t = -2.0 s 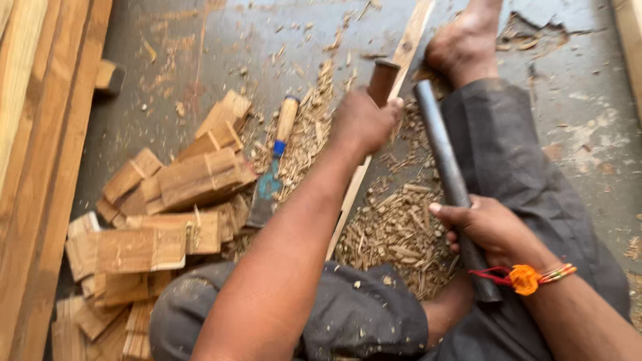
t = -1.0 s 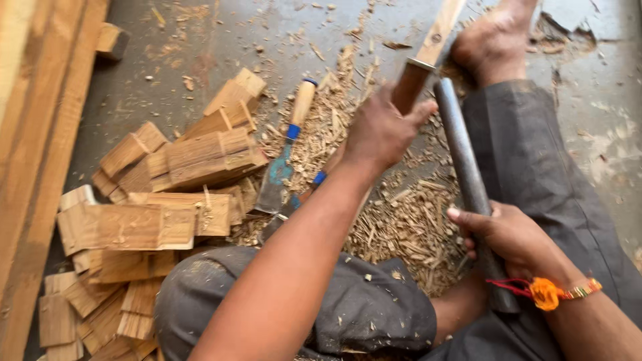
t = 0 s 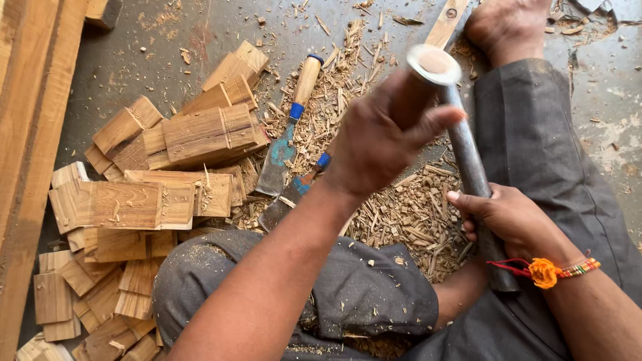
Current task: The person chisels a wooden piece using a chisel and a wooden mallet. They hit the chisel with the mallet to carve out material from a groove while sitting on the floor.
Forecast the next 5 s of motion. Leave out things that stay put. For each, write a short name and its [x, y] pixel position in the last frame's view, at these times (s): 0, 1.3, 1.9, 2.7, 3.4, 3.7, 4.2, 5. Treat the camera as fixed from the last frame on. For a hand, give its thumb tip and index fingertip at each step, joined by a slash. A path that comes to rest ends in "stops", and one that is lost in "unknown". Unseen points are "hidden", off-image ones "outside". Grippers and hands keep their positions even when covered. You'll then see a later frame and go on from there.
dark metal rod used as mallet: [473, 178] [467, 176] [460, 181] [458, 179] [442, 104] [439, 112] [438, 106] [494, 183]
narrow chisel with dark brown handle and silver ring: [409, 105] [334, 109] [334, 119] [305, 156] stops
wide chisel with brown handle and blue rings: [319, 165] [319, 165] [319, 165] [277, 159] [445, 214] [461, 226] [455, 219] [382, 190]
left hand: [466, 115]/[439, 94] [341, 131]/[315, 99] [350, 140]/[340, 126] [200, 81]/[273, 102] [475, 321]/[472, 256] [478, 334]/[485, 261] [474, 329]/[483, 251] [441, 256]/[438, 245]
right hand: [448, 198]/[459, 205] [444, 197]/[462, 208] [436, 205]/[454, 215] [433, 208]/[455, 218] [422, 219]/[425, 201] [416, 221]/[419, 204] [422, 214]/[430, 201] [627, 339]/outside

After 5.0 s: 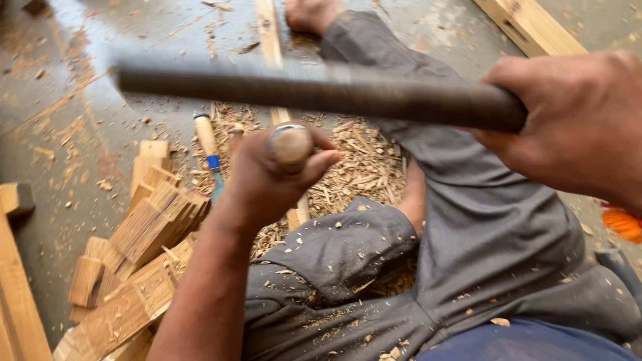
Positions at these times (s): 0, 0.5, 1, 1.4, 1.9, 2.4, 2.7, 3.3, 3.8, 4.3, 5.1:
dark metal rod used as mallet: [336, 92] [307, 134] [393, 80] [415, 74] [299, 103] [297, 111] [307, 114] [356, 71] [402, 128] [470, 150] [461, 156]
wide chisel with brown handle and blue rings: [288, 152] [276, 161] [257, 160] [285, 162] [283, 170] [309, 169] [284, 167] [267, 159] [273, 154] [343, 139] [343, 141]
left hand: [342, 159]/[336, 155] [328, 154]/[322, 144] [320, 156]/[310, 145] [337, 163]/[328, 157] [331, 168]/[325, 159] [348, 169]/[344, 157] [332, 167]/[325, 160] [314, 163]/[307, 151] [324, 154]/[315, 151] [376, 176]/[348, 118] [377, 177]/[350, 119]
right hand: [469, 121]/[491, 105] [449, 158]/[457, 138] [443, 169]/[455, 127] [444, 172]/[452, 136] [448, 172]/[461, 147] [454, 181]/[464, 156] [458, 185]/[462, 153] [409, 178]/[433, 150] [452, 204]/[470, 174] [472, 204]/[490, 186] [463, 208]/[481, 189]

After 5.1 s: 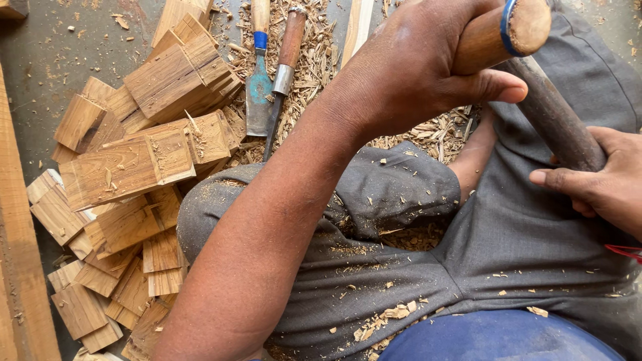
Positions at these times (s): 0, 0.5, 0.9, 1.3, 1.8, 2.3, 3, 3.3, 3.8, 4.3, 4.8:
dark metal rod used as mallet: [557, 120] [641, 113] outside outside outside outside outside outside outside outside outside
wide chisel with brown handle and blue rings: [480, 42] [487, 37] [448, 19] [426, 5] [404, 22] [417, 15] [390, 23] [369, 18] [327, 4] [375, 59] [311, 46]
left hand: [522, 97]/[522, 5] [524, 74]/[522, 6] [490, 41]/[475, 11] [468, 39]/[458, 36] [442, 57]/[437, 45] [468, 47]/[457, 35] [430, 59]/[428, 43] [417, 49]/[409, 46] [390, 31]/[374, 41] [431, 85]/[407, 74] [380, 58]/[373, 58]
right hand: [532, 178]/[559, 164] [570, 158]/[593, 155] [620, 149]/outside [616, 124]/outside [630, 110]/outside outside [614, 83]/outside [598, 75]/outside [578, 104]/[630, 91] [622, 70]/outside [593, 114]/[633, 87]

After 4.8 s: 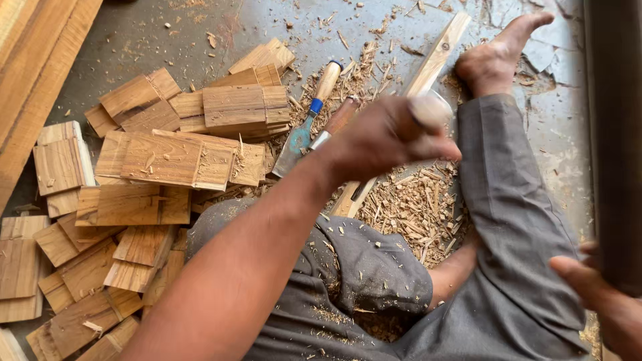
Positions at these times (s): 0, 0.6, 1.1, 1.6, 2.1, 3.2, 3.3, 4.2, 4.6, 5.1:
dark metal rod used as mallet: [617, 140] [507, 161] [480, 212] [461, 216] [441, 214] [419, 209] stops
narrow chisel with dark brown handle and silver ring: [323, 137] [323, 137] [323, 137] [323, 137] [359, 96] [426, 128] [433, 142] [448, 55] [431, 63] [423, 46]
wide chisel with brown handle and blue rings: [413, 122] [394, 114] [389, 48] [366, 121] [330, 156] stops
left hand: [453, 154]/[440, 150] [440, 149]/[437, 150] [411, 46]/[386, 53] [376, 113]/[348, 122] [369, 112]/[348, 99] [467, 150]/[456, 111] [467, 161]/[460, 125] [466, 78]/[449, 64] [448, 76]/[426, 76] [456, 73]/[423, 46]
right hand: [556, 265]/[587, 257] [502, 251]/[528, 247] [462, 241]/[470, 254] [449, 240]/[457, 251] [425, 245]/[433, 250] [451, 200]/[456, 196] [461, 176]/[465, 170] [495, 6]/[488, 19] [501, 140]/[492, 148] [462, 151]/[467, 151]

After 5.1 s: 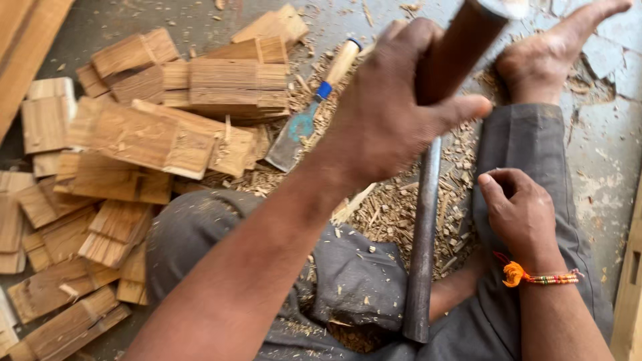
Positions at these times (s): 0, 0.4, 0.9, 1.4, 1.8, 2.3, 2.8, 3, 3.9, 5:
narrow chisel with dark brown handle and silver ring: [446, 65] [422, 93] [393, 168] [333, 269] [324, 281] [439, 129] [463, 73] [466, 74] [520, 62] [447, 120]
left hand: [486, 102]/[452, 59] [495, 130]/[479, 83] [471, 230]/[458, 186] [381, 286]/[377, 249] [355, 292]/[350, 277] [447, 153]/[439, 142] [455, 103]/[440, 96] [459, 105]/[449, 94] [542, 99]/[495, 78] [499, 171]/[480, 150]
right hand: [485, 179]/[492, 177] [469, 186]/[478, 185] [469, 192]/[485, 192] [464, 189]/[473, 187] [456, 191]/[467, 188] [450, 194]/[459, 190] [452, 195]/[458, 192] [452, 195]/[457, 193] [449, 195]/[457, 193] [445, 198]/[452, 197]

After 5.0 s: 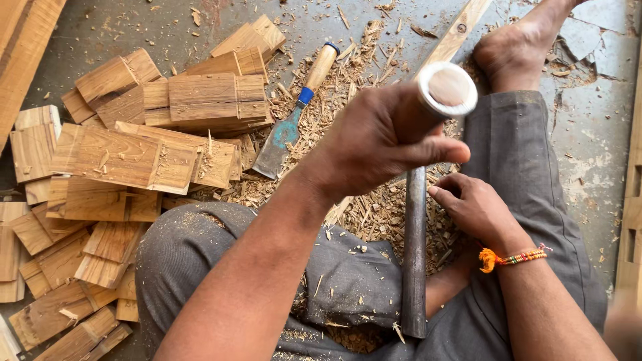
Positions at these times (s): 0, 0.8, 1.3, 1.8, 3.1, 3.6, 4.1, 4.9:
narrow chisel with dark brown handle and silver ring: [413, 115] [423, 86] [442, 48] [422, 77] [406, 29] [407, 44] [424, 56] [436, 122]
left hand: [468, 160]/[451, 141] [450, 106]/[422, 100] [491, 75]/[464, 73] [431, 103]/[413, 78] [442, 50]/[423, 61] [461, 51]/[424, 82] [485, 76]/[457, 79] [470, 167]/[454, 142]
right hand: [432, 190]/[439, 189] [433, 192]/[438, 189] [432, 186]/[439, 184] [433, 188]/[441, 188] [439, 196]/[445, 193] [433, 196]/[438, 195] [431, 197]/[436, 196] [418, 209]/[414, 226]

